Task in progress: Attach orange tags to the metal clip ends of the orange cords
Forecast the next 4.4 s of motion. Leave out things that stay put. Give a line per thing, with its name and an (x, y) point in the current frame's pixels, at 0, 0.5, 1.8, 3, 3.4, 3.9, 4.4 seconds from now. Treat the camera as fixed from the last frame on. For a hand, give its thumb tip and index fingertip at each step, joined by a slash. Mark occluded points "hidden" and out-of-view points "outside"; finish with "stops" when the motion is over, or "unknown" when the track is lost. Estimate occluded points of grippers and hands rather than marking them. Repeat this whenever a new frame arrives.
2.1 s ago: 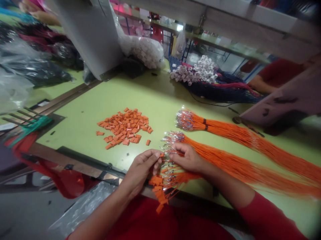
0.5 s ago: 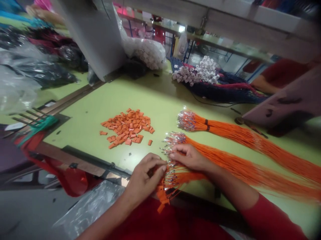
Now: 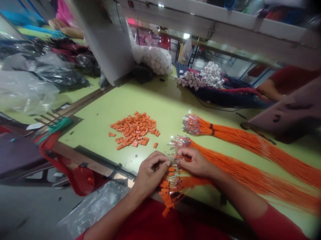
small orange tag: (155, 145) (156, 146) (169, 160) (171, 162) (172, 161) (171, 162) hidden
left hand: (167, 161)/(169, 163) (157, 148)/(157, 149) (168, 162)/(168, 161) (171, 160)/(167, 159) (173, 160)/(168, 159) (173, 160)/(169, 160) (169, 167)/(176, 165)
right hand: (175, 161)/(179, 163) (175, 157)/(178, 160) (178, 160)/(180, 161) (179, 159)/(179, 159) (177, 160)/(178, 161) (175, 161)/(180, 164) (178, 152)/(175, 155)

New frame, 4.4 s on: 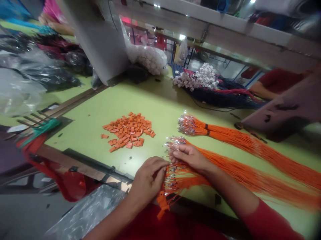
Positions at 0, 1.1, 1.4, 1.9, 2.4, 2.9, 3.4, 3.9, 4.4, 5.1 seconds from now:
small orange tag: (129, 145) (129, 145) (129, 145) (129, 145) (129, 145) (129, 145) hidden hidden hidden (134, 150)
left hand: (164, 168)/(172, 166) (167, 165)/(170, 159) (168, 164)/(174, 162) (166, 163)/(169, 164) (165, 165)/(164, 163) (156, 156)/(158, 155) (147, 147)/(147, 147) (163, 161)/(162, 160) (163, 163)/(165, 162) (143, 150)/(143, 148)
right hand: (173, 153)/(171, 156) (172, 154)/(170, 159) (172, 152)/(170, 157) (172, 168)/(175, 166) (171, 160)/(173, 161) (169, 160)/(170, 162) (170, 158)/(169, 158) (170, 157)/(167, 155) (170, 159)/(172, 162) (171, 156)/(172, 160)

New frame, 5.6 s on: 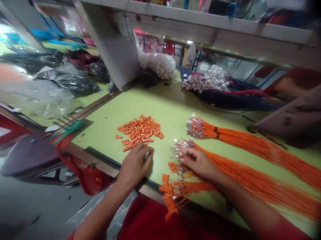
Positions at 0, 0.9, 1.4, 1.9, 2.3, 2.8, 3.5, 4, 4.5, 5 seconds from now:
small orange tag: (148, 152) (174, 165) (174, 164) (173, 164) (173, 164) (176, 164) hidden hidden hidden hidden
left hand: (150, 154)/(154, 151) (175, 165)/(176, 163) (174, 163)/(175, 160) (172, 163)/(174, 160) (173, 164)/(176, 162) (175, 164)/(178, 163) (176, 161)/(178, 164) (178, 163)/(180, 163) (153, 152)/(154, 148) (151, 145)/(152, 142)
right hand: (180, 159)/(181, 160) (180, 160)/(183, 163) (182, 162)/(185, 162) (183, 164)/(183, 166) (183, 166)/(182, 168) (180, 163)/(182, 164) (180, 158)/(183, 162) (181, 162)/(185, 163) (181, 159)/(184, 163) (181, 159)/(183, 162)

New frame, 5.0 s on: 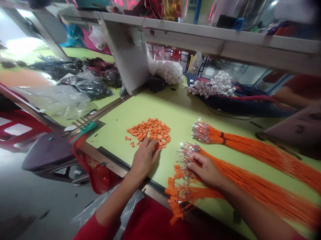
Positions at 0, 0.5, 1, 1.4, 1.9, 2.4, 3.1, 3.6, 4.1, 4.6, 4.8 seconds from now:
bundle of orange cords with metal clips: (236, 175) (237, 176) (238, 176) (240, 179) (240, 180) (241, 181) (241, 180) stops
small orange tag: hidden hidden hidden (166, 161) (180, 165) (180, 166) (180, 166) (182, 166) (182, 166) hidden hidden
left hand: (157, 148)/(158, 145) (166, 155)/(165, 153) (160, 161)/(162, 156) (166, 162)/(167, 163) (178, 166)/(180, 164) (178, 167)/(180, 166) (178, 167)/(182, 166) (180, 167)/(183, 167) (181, 166)/(184, 168) (180, 168)/(186, 166) (179, 178)/(187, 178)
right hand: (187, 163)/(189, 167) (186, 161)/(189, 165) (187, 162)/(191, 166) (187, 163)/(189, 166) (186, 164)/(188, 167) (186, 165)/(189, 169) (187, 169)/(194, 170) (186, 168)/(191, 170) (186, 168)/(191, 170) (189, 157)/(188, 159) (187, 157)/(186, 163)

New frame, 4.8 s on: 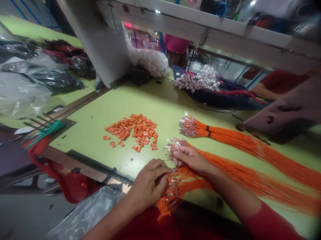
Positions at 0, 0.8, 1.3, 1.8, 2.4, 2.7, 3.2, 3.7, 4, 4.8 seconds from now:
small orange tag: (154, 148) (154, 148) (154, 148) (154, 148) (154, 148) (155, 159) (156, 159) (159, 159) (162, 162) (166, 163)
left hand: (166, 174)/(174, 174) (161, 161)/(164, 162) (164, 165)/(165, 170) (162, 165)/(164, 169) (154, 156)/(155, 156) (155, 157)/(155, 157) (156, 161)/(158, 160) (157, 160)/(160, 162) (159, 164)/(163, 163) (164, 165)/(166, 164)
right hand: (173, 152)/(172, 159) (167, 165)/(171, 165) (168, 166)/(173, 165) (167, 168)/(169, 167) (170, 158)/(176, 162) (170, 157)/(175, 161) (170, 157)/(175, 161) (169, 161)/(170, 165) (170, 163)/(168, 166) (172, 166)/(169, 168)

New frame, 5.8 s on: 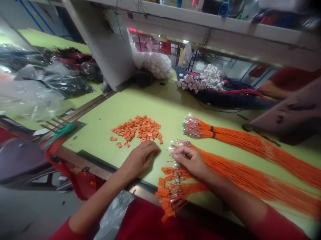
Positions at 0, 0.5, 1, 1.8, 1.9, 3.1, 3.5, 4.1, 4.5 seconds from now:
small orange tag: hidden hidden (163, 157) (169, 164) (169, 164) (167, 170) (168, 170) (169, 169) hidden
left hand: (154, 152)/(160, 153) (158, 152)/(158, 152) (160, 158)/(162, 157) (165, 165)/(171, 163) (166, 165)/(171, 162) (166, 172)/(169, 167) (168, 170)/(173, 168) (167, 172)/(173, 167) (171, 175)/(173, 178)
right hand: (173, 155)/(175, 158) (172, 158)/(174, 161) (172, 160)/(172, 163) (175, 168)/(173, 170) (175, 167)/(172, 169) (175, 155)/(173, 152) (180, 166)/(178, 151) (177, 163)/(181, 163) (179, 161)/(182, 160)

